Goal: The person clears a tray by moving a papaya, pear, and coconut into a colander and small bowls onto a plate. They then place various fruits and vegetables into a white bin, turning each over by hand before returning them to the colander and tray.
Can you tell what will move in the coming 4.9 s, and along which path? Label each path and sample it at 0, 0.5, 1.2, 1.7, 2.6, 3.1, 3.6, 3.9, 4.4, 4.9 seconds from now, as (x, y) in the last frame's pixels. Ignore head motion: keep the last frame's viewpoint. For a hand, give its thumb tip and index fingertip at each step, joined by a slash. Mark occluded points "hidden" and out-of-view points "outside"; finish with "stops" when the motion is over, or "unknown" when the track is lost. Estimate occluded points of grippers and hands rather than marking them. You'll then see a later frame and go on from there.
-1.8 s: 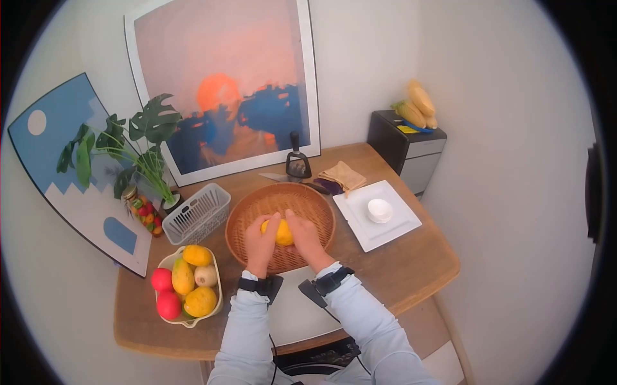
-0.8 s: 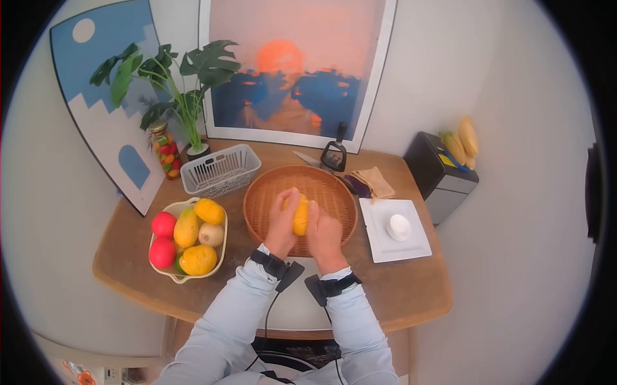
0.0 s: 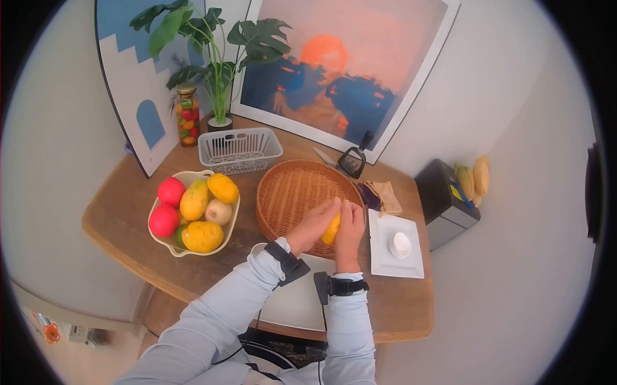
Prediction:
small yellow mango-like fruit: (333, 227) (333, 220) (333, 217) (332, 216) (301, 287) (310, 295) (309, 289) (307, 294) (301, 295) (281, 302)
left hand: (333, 198)/(343, 206) (333, 198)/(339, 209) (338, 202)/(334, 199) (339, 212)/(339, 204) (295, 286)/(295, 277) (292, 300)/(291, 285) (301, 292)/(302, 283) (302, 302)/(301, 291) (302, 301)/(301, 287) (303, 312)/(296, 290)
right hand: (344, 205)/(343, 206) (346, 205)/(345, 205) (348, 204)/(340, 209) (354, 203)/(342, 208) (304, 300)/(308, 284) (306, 300)/(309, 291) (309, 291)/(312, 278) (313, 303)/(314, 293) (305, 304)/(306, 286) (312, 305)/(315, 295)

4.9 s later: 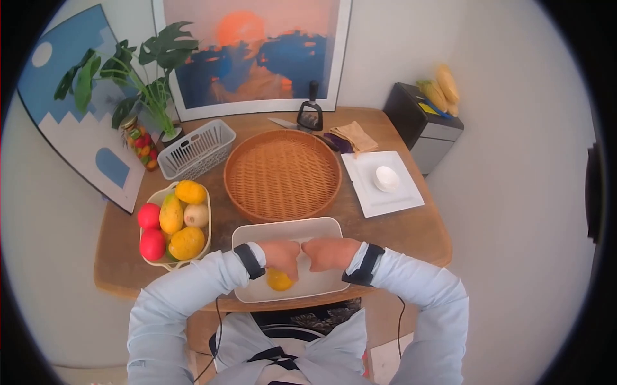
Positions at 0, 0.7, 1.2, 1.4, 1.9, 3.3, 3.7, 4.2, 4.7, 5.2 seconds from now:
small yellow mango-like fruit: (280, 277) (295, 262) (288, 271) (285, 279) (287, 266) (291, 280) (311, 278) (309, 262) (307, 269) (304, 277)
left hand: (302, 280)/(290, 260) (296, 270)/(293, 255) (294, 267)/(291, 252) (296, 281)/(284, 269) (290, 278)/(291, 259) (294, 290)/(294, 278) (295, 274)/(295, 259) (299, 260)/(303, 248) (304, 267)/(306, 253) (301, 278)/(298, 265)
right hand: (311, 270)/(312, 259) (296, 270)/(298, 253) (298, 259)/(295, 239) (301, 276)/(295, 259) (299, 272)/(294, 255) (306, 291)/(300, 274) (307, 277)/(301, 257) (308, 263)/(307, 240) (308, 267)/(308, 245) (311, 287)/(311, 275)

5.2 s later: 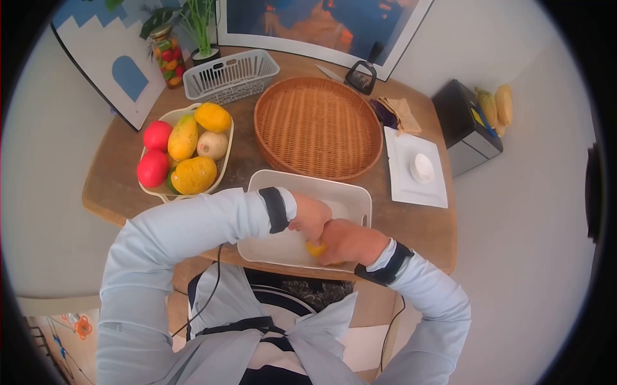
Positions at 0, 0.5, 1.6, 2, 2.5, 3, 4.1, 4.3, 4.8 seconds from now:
small yellow mango-like fruit: (316, 245) (342, 157) (353, 140) stops
plump yellow-orange mango-like fruit: (213, 117) (213, 117) (219, 120) (277, 149) (335, 228) (317, 227) (321, 228) (324, 224) (320, 229)
left hand: (315, 247)/(313, 230) (356, 157)/(350, 152) (214, 131)/(220, 113) (262, 169)/(274, 142) (310, 220)/(312, 209) (304, 232)/(308, 217) (311, 238)/(317, 230) (312, 234)/(319, 222) (305, 241)/(311, 224)
right hand: (322, 260)/(325, 246) (341, 172)/(348, 146) (316, 188)/(318, 178) (327, 202)/(332, 189) (337, 237)/(339, 215) (322, 239)/(317, 227) (322, 242)/(322, 225) (323, 235)/(322, 215) (312, 234)/(313, 216)

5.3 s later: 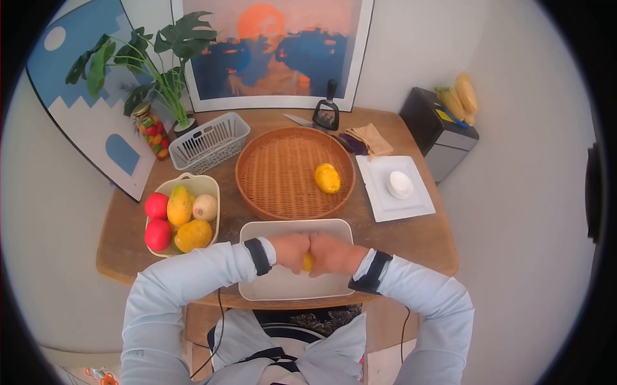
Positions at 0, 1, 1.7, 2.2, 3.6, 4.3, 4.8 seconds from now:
plump yellow-orange mango-like fruit: (308, 260) (305, 269) (309, 265) (300, 268) (291, 265) (316, 163) (309, 162)
left hand: (298, 274)/(304, 248) (300, 286)/(305, 265) (301, 278)/(305, 261) (298, 281)/(303, 260) (294, 281)/(295, 257) (305, 142)/(322, 148) (299, 146)/(308, 151)
right hand: (309, 271)/(301, 246) (313, 281)/(304, 264) (312, 281)/(307, 260) (310, 282)/(304, 262) (299, 280)/(297, 262) (308, 150)/(318, 143) (307, 148)/(310, 145)

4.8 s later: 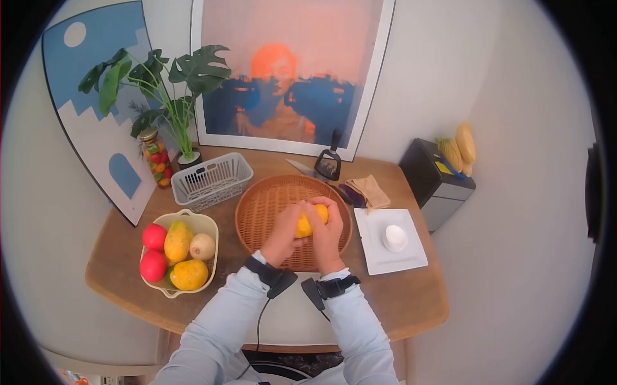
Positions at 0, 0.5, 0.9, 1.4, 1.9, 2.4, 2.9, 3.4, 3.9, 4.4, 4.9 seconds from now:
plump yellow-orange mango-like fruit: (310, 219) (305, 224) (306, 228) (302, 227) (296, 232) (305, 228) (301, 230) (307, 221) (303, 228) (299, 226) (301, 222)
left hand: (302, 204)/(310, 208) (296, 203)/(309, 213) (297, 207)/(310, 216) (294, 206)/(311, 211) (292, 205)/(311, 212) (296, 209)/(309, 215) (285, 201)/(311, 212) stops
right hand: (309, 206)/(313, 203) (306, 210)/(306, 205) (308, 210)/(308, 210) (295, 219)/(301, 209) (288, 223)/(294, 213) (298, 219)/(304, 211) (290, 230)/(295, 215) (298, 216)/(307, 203) (294, 221)/(301, 208) (293, 219)/(299, 207) (296, 216)/(302, 209)

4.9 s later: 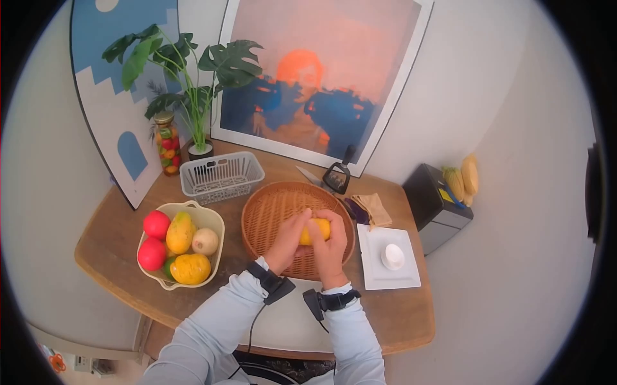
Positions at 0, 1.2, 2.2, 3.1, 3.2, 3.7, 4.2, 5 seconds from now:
right hand: (312, 225)/(318, 218) (301, 230)/(307, 221) (317, 227)/(322, 216) (306, 225)/(312, 211) (309, 222)/(314, 212) (314, 222)/(317, 217) (305, 227)/(309, 218) (323, 220)/(320, 215)

